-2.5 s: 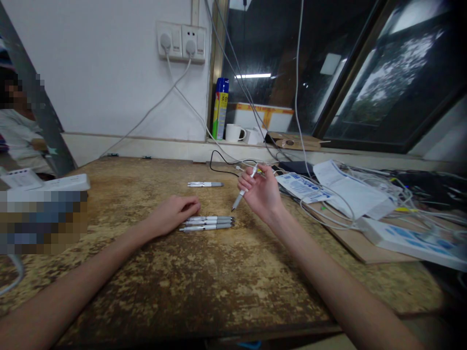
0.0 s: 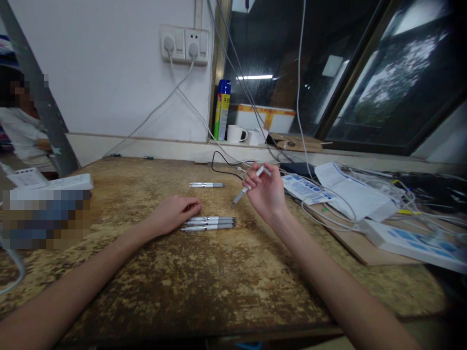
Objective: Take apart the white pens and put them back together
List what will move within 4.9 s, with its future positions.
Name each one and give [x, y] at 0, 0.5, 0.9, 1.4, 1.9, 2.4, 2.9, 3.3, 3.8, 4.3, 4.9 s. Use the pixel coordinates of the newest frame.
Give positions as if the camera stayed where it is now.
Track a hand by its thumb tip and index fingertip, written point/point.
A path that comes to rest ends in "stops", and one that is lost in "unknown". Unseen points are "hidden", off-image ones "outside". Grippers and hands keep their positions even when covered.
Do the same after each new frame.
white pen with grey grip: [249, 185] [249, 184] [249, 185] [249, 184] [247, 185] [249, 183] [250, 183] [247, 184] [250, 181] [208, 200] [207, 211]
left hand: [202, 208]/[197, 218] [202, 208]/[197, 217] [202, 208]/[197, 217] [202, 209]/[197, 218] [202, 208]/[197, 217] [202, 208]/[195, 217] [202, 208]/[196, 218] [202, 208]/[196, 218] [202, 207]/[197, 216] [209, 202]/[208, 201] [195, 210]/[191, 212]
right hand: [263, 160]/[260, 170] [265, 160]/[261, 168] [264, 161]/[260, 168] [264, 161]/[259, 168] [262, 161]/[260, 168] [266, 159]/[260, 167] [265, 158]/[261, 167] [263, 159]/[259, 168] [267, 156]/[261, 168] [208, 204]/[203, 205] [221, 215]/[219, 214]

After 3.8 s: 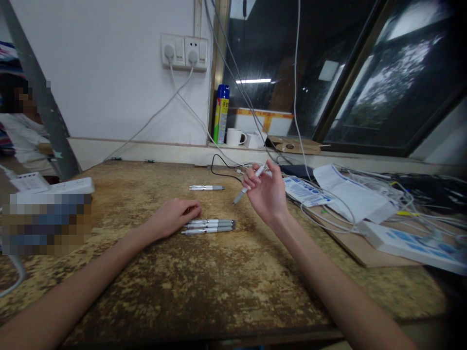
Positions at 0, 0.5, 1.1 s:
white pen with grey grip: [250, 184] [208, 203] [207, 213]
left hand: [203, 210]/[198, 218] [209, 205]/[208, 203] [195, 213]/[191, 215]
right hand: [266, 159]/[260, 171] [208, 207]/[203, 208] [221, 217]/[219, 216]

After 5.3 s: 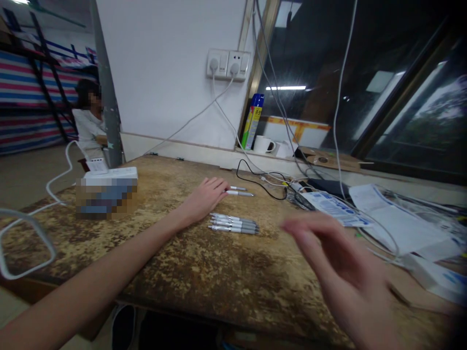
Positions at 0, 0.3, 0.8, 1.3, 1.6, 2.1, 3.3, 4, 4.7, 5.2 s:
white pen with grey grip: [233, 193] [233, 197] [232, 203] [234, 202] [233, 205] [236, 205] [226, 194] [220, 191] stops
thin dark pen refill: hidden hidden hidden hidden hidden hidden [237, 195] [251, 192] [247, 192] [249, 188]
left hand: [230, 194]/[229, 194] [229, 196]/[230, 196] [223, 202]/[226, 205] [231, 200]/[227, 207] [237, 209]/[237, 208] [236, 206]/[235, 209] [225, 197]/[233, 194] [222, 195]/[227, 192] stops
right hand: [283, 228]/[278, 215] [248, 201]/[244, 203] [242, 203]/[243, 213] [241, 207]/[240, 209] [241, 207]/[240, 211] [241, 204]/[240, 207] [254, 194]/[252, 199] [265, 186]/[262, 202] [256, 196]/[255, 195] [259, 191]/[255, 198]

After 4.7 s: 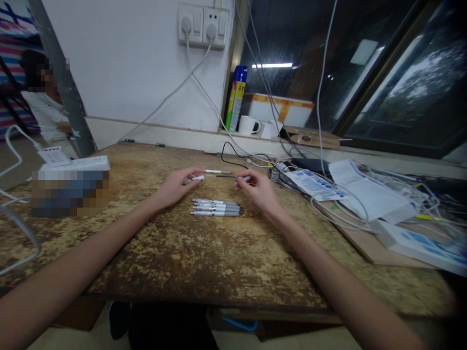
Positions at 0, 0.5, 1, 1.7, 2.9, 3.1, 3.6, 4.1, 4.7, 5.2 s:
white pen with grey grip: [199, 178] [200, 177] [201, 178] [205, 181] [211, 187] [210, 186] [209, 182] [215, 186] [216, 191] [217, 192]
thin dark pen refill: [228, 176] [230, 172] [229, 178] [230, 179] [220, 187] [220, 187] [218, 182] [219, 185] hidden hidden
grey pen grip section: [246, 179] [243, 183] [249, 188] [251, 188] [238, 189] [237, 189] [242, 178] [231, 182] [225, 190] [226, 192]
left hand: [203, 180]/[207, 175] [204, 179]/[207, 178] [204, 179]/[207, 179] [207, 183]/[213, 183] [211, 190]/[217, 187] [212, 190]/[217, 187] [210, 186]/[214, 183] [215, 189]/[220, 188] [217, 193]/[222, 192] [219, 195]/[223, 193]
right hand: [237, 179]/[236, 178] [240, 173]/[236, 181] [244, 171]/[243, 187] [245, 169]/[244, 187] [226, 186]/[226, 190] [226, 184]/[225, 192] [240, 179]/[236, 175] [228, 186]/[226, 182] [224, 185]/[223, 190] [226, 183]/[221, 191]

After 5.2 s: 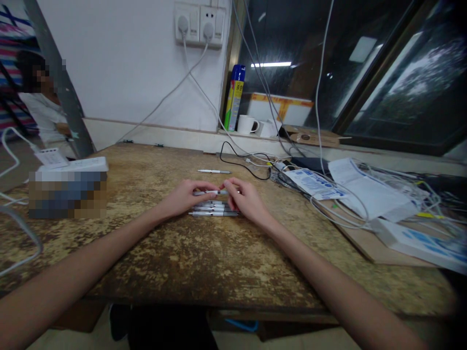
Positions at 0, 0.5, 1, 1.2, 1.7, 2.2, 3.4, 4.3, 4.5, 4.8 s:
white pen with grey grip: [215, 193] [216, 190] [215, 190] [215, 190] [215, 190] [214, 192] [218, 182] [256, 176] stops
left hand: [218, 195]/[222, 193] [217, 193]/[221, 191] [217, 193]/[222, 191] [217, 192]/[221, 191] [215, 193]/[220, 191] [215, 194]/[219, 193] [216, 185]/[219, 195] [204, 177]/[204, 185] stops
right hand: [224, 183]/[220, 191] [225, 186]/[220, 185] [224, 188]/[219, 184] [223, 185]/[221, 187] [222, 187]/[226, 199] [221, 187]/[231, 202] [231, 170]/[226, 175] [277, 152]/[275, 159] stops

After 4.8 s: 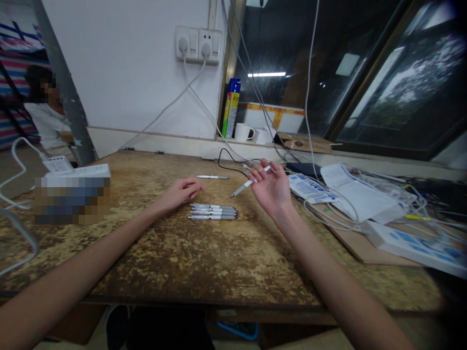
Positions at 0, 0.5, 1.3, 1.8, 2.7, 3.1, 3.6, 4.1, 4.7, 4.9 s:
white pen with grey grip: [251, 182] [249, 182] [251, 181] [248, 184] [246, 184] [245, 186] [246, 185] [236, 178] [213, 197] [214, 199]
left hand: [203, 185]/[204, 193] [206, 188]/[205, 196] [207, 190]/[206, 199] [207, 191]/[206, 200] [208, 193]/[207, 202] [208, 194]/[207, 202] [209, 195]/[207, 203] [208, 195]/[207, 204] [213, 199]/[211, 206] [213, 199]/[212, 205]
right hand: [269, 159]/[266, 164] [268, 159]/[264, 164] [267, 158]/[265, 163] [265, 160]/[263, 163] [262, 160]/[260, 164] [259, 162]/[257, 165] [260, 159]/[255, 165] [229, 180]/[224, 175] [217, 200]/[217, 199] [215, 202]/[214, 200]

